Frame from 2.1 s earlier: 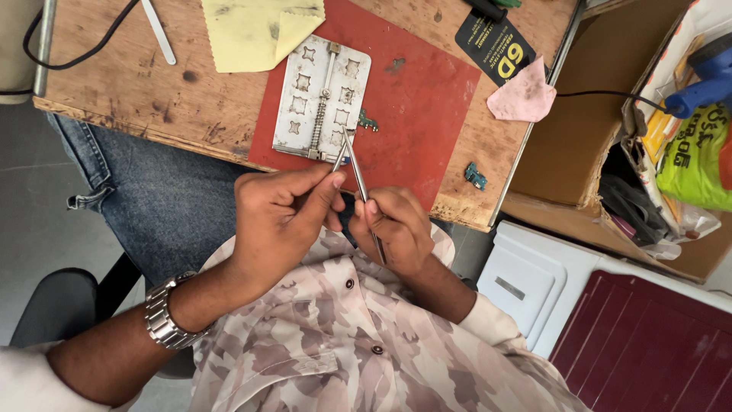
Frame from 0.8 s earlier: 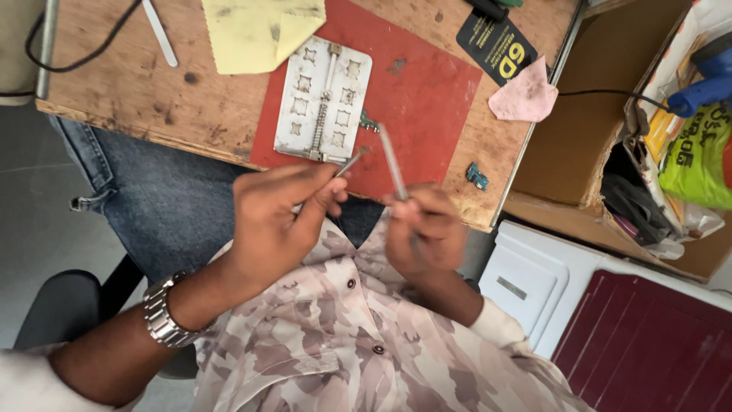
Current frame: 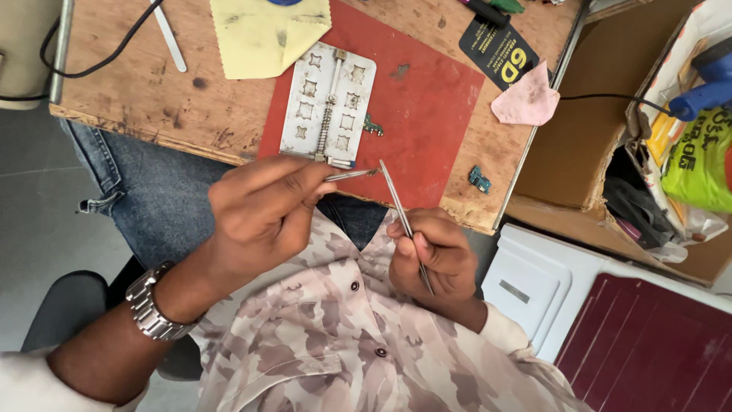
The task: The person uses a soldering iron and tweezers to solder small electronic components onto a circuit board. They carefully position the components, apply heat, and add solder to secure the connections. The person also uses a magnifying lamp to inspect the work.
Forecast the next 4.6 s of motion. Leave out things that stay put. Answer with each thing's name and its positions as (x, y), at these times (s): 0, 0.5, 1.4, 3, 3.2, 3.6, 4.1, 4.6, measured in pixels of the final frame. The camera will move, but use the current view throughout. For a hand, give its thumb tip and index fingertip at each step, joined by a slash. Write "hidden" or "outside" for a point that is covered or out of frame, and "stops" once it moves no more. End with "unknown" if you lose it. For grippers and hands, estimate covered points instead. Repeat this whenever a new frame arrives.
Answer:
metal tweezers: (341, 176) (341, 170) (342, 164) (306, 138) (317, 166) (362, 176) (233, 221) (346, 169)
long metal tweezers: (405, 223) (402, 214) (402, 208) hidden hidden hidden hidden hidden
tiny metal connector: (374, 172) (372, 161) (370, 150) (323, 117) (348, 136) (378, 161) (251, 215) (367, 158)
blue soldering iron: hidden hidden hidden hidden (550, 86) (470, 257) (489, 241) (479, 215)
left hand: (323, 177)/(326, 164) (326, 174)/(331, 167) (325, 171)/(328, 167) (298, 150)/(309, 159) (322, 178)/(326, 188) (351, 189)/(351, 195) (217, 226)/(218, 219) (339, 180)/(336, 181)
right hand: (403, 239)/(415, 235) (400, 228)/(411, 224) (403, 216)/(413, 218) outside outside (489, 271)/(489, 258) (515, 258)/(513, 251) (494, 231)/(496, 225)

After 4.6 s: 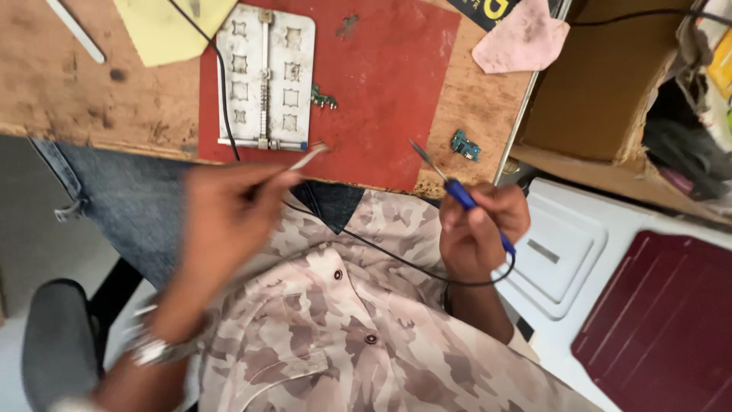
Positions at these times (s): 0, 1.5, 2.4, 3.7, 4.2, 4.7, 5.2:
metal tweezers: (300, 164) (342, 157) stops
tiny metal connector: (321, 148) (354, 141) stops
blue soldering iron: (460, 195) (423, 174) stops
left hand: (291, 178)/(291, 178) (334, 167)/(332, 182) stops
right hand: (477, 212)/(480, 205) (423, 176)/(441, 180) stops

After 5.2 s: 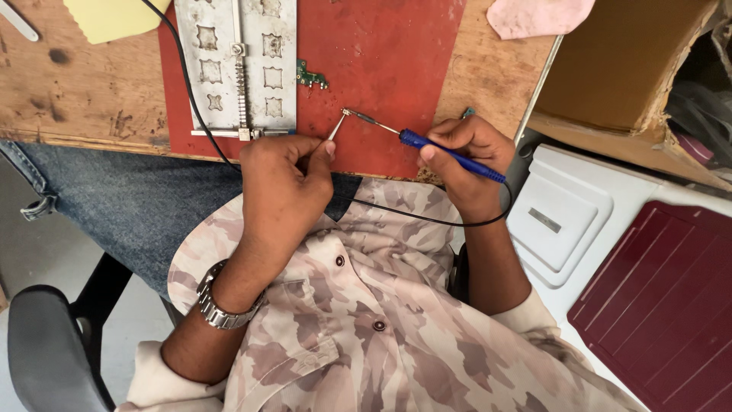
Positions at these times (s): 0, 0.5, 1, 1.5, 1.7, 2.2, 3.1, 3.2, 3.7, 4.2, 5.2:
metal tweezers: (334, 132) (335, 141) (336, 153) stops
tiny metal connector: (347, 111) (349, 122) (351, 135) stops
blue soldering iron: (423, 144) (437, 148) (439, 156) (437, 157) stops
left hand: (329, 142)/(324, 159) (324, 154)/(323, 162) (329, 161)/(328, 175) (330, 161)/(329, 174) (329, 161)/(328, 175) stops
right hand: (426, 146)/(444, 151) (445, 150)/(461, 147) (447, 157)/(464, 155) (444, 157)/(461, 156) stops

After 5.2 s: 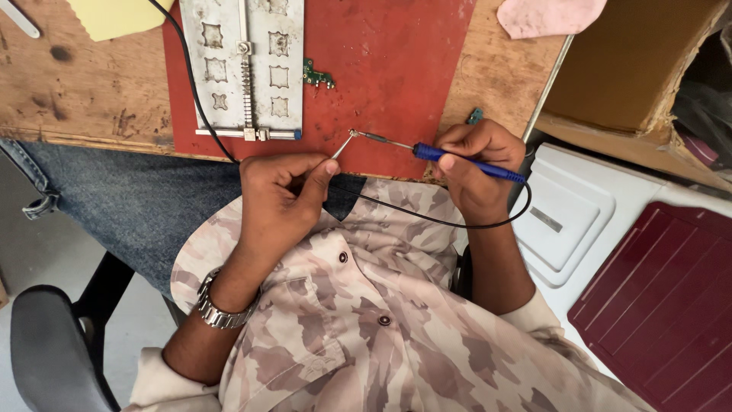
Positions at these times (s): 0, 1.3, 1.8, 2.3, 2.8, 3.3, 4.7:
blue soldering iron: (438, 154) (441, 156) (457, 120) (427, 83) stops
left hand: (332, 160)/(327, 181) (333, 160)/(328, 164) (328, 161)/(322, 176) stops
right hand: (446, 156)/(462, 156) (447, 159)/(466, 155) (479, 110)/(462, 109) (438, 67)/(436, 71) (435, 67)/(435, 71) (435, 68)/(433, 70) (439, 64)/(438, 69)

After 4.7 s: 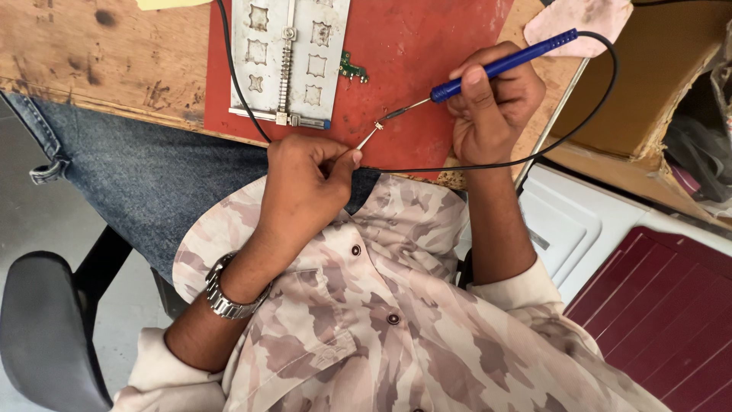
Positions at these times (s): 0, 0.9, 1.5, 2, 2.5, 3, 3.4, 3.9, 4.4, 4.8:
metal tweezers: (364, 142) (365, 142) (365, 143) (364, 139) (363, 140) (364, 140) (361, 141) (349, 149) stops
tiny metal connector: (379, 126) (380, 127) (380, 126) (377, 124) (378, 124) (379, 124) (375, 123) (356, 135) stops
blue soldering iron: (462, 85) (462, 87) (461, 86) (474, 87) (470, 87) (469, 87) (469, 89) (451, 137) (436, 144) (430, 146)
left hand: (353, 151)/(348, 168) (354, 150)/(349, 164) (355, 151)/(350, 165) (352, 151)/(351, 165) (352, 153)/(352, 166) (353, 152)/(352, 165) (354, 151)/(351, 166) (346, 160)/(347, 177) (349, 154)/(345, 192) (348, 153)/(346, 190)
right hand: (474, 70)/(469, 76) (472, 75)/(466, 78) (472, 71)/(467, 77) (490, 70)/(480, 78) (485, 70)/(477, 78) (484, 70)/(475, 78) (477, 82)/(484, 87) (461, 131)/(472, 137) (438, 142)/(457, 146) (429, 145)/(449, 147)

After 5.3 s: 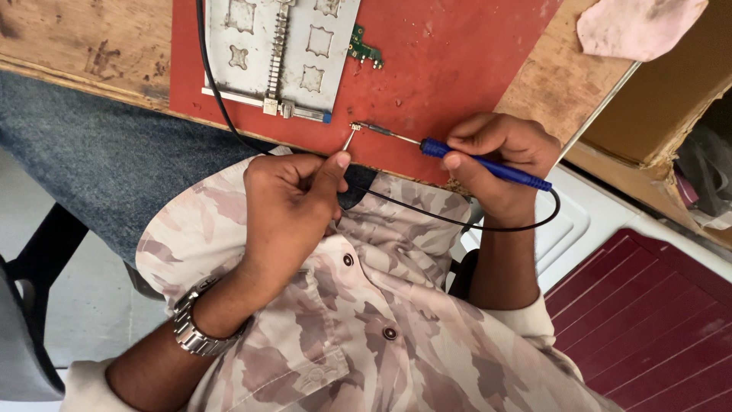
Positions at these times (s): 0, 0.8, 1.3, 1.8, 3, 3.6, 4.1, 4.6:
blue soldering iron: (447, 153) (523, 21) (518, 23) (518, 31) (463, 135) (458, 135) stops
right hand: (448, 154)/(470, 156) (526, 21)/(538, 21) (520, 21)/(534, 21) (527, 28)/(539, 26) (467, 138)/(481, 129) (454, 135)/(472, 128) stops

